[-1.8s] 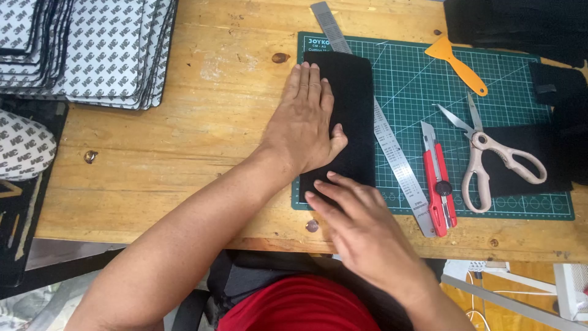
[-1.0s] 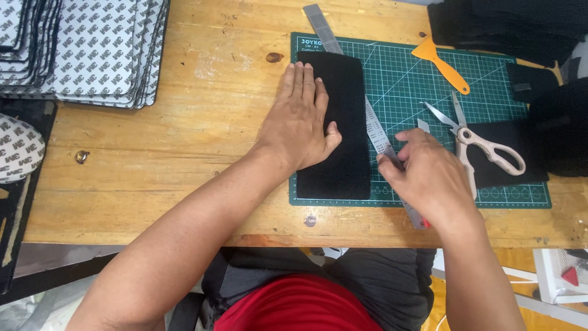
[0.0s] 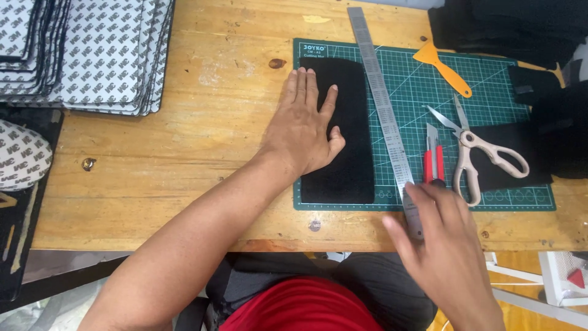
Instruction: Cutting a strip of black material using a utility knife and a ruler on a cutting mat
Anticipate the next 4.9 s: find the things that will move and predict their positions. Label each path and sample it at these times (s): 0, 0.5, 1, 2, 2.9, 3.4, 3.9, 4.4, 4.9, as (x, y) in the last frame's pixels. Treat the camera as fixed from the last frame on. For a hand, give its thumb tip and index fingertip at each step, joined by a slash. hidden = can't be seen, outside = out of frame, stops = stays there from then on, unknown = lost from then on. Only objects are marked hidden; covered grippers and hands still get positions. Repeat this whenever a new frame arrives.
steel ruler: (388, 123) (387, 120) (385, 125) (372, 119) (353, 123) (352, 123) (349, 123) stops
left hand: (342, 130)/(334, 86) (341, 130)/(334, 87) (339, 130)/(334, 87) (342, 129)/(335, 86) (341, 128)/(335, 86) (341, 127)/(335, 85) (353, 129)/(345, 88) stops
right hand: (386, 223)/(407, 186) (414, 257)/(405, 229) (414, 257)/(408, 241) (362, 251)/(372, 238) (356, 248)/(359, 235) (349, 244)/(348, 231) (341, 250)/(340, 235) (388, 223)/(388, 190) (389, 215)/(367, 193)

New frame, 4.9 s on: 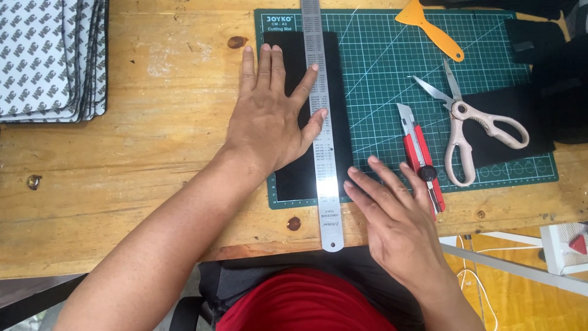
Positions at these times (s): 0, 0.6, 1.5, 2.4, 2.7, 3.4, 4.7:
steel ruler: (321, 105) (322, 104) (345, 106) (330, 109) stops
left hand: (327, 113)/(317, 66) (325, 111)/(318, 65) (312, 108)/(308, 62) (312, 108)/(310, 62) (316, 108)/(316, 59) (327, 114)/(319, 66) (329, 116)/(320, 69)
right hand: (371, 207)/(345, 185) (325, 252)/(323, 228) (370, 235)/(381, 222) (316, 249)/(329, 201) (319, 245)/(322, 215) (316, 253)/(320, 219) (328, 257)/(326, 246)

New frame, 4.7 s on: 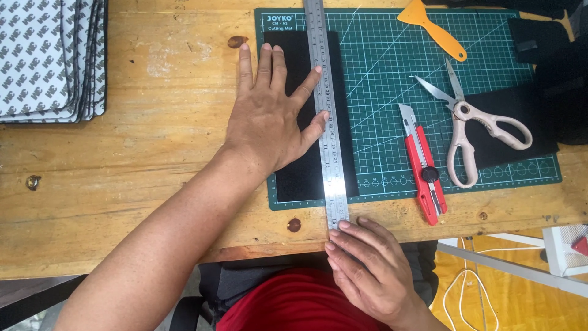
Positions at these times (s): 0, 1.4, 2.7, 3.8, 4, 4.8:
left hand: (330, 116)/(320, 68) (331, 116)/(322, 68) (331, 117)/(321, 69) (334, 118)/(323, 70) (334, 118)/(323, 76) (333, 129)/(325, 66)
right hand: (329, 258)/(326, 247) (339, 232)/(331, 205) (338, 233)/(360, 195) (334, 232)/(332, 196) stops

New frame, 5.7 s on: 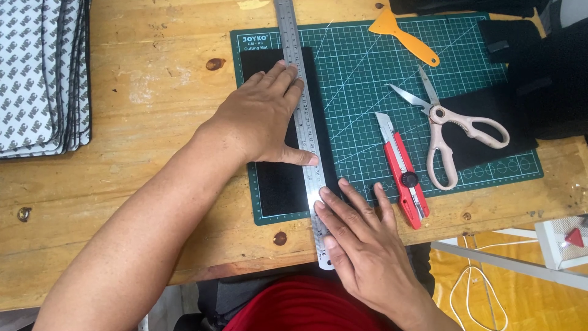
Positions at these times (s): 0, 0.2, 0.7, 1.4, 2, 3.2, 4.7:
right hand: (327, 242)/(318, 202) (351, 237)/(348, 205) (335, 261)/(320, 239) (334, 260)/(320, 239) (331, 256)/(319, 239) (279, 240)/(267, 203) (278, 261)/(269, 220)

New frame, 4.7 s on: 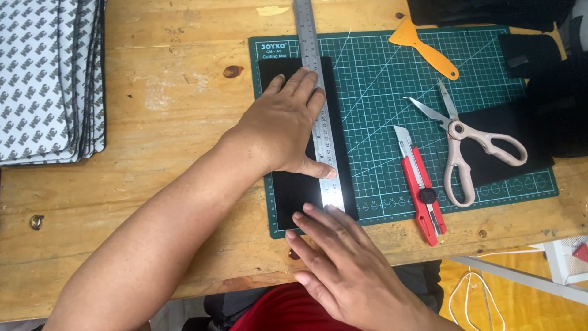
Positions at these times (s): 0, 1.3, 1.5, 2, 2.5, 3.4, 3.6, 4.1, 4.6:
right hand: (295, 276)/(287, 236) (371, 218)/(367, 183) (372, 220)/(367, 185) (358, 223)/(366, 185) (358, 222)/(369, 184) (363, 214)/(374, 178) (365, 215)/(374, 179) (426, 209)/(451, 182) (412, 192)/(435, 174)

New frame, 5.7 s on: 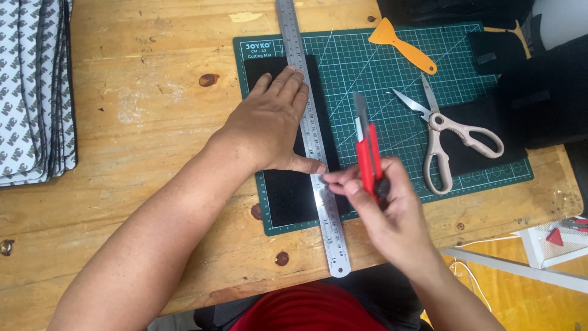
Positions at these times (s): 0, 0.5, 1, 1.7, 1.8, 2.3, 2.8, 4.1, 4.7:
red utility knife: (369, 156) (342, 179) (343, 177) (345, 176) (355, 164) (339, 110) (323, 94) (392, 164) (351, 126)
left hand: (323, 174)/(308, 85) (320, 154)/(308, 86) (312, 145)/(305, 85) stops
right hand: (348, 188)/(349, 175) (330, 207)/(337, 185) (330, 206)/(335, 182) (331, 209)/(336, 183) (340, 196)/(347, 177) (333, 131)/(350, 85) (317, 114)/(333, 71) (359, 206)/(380, 151) (342, 150)/(360, 106)

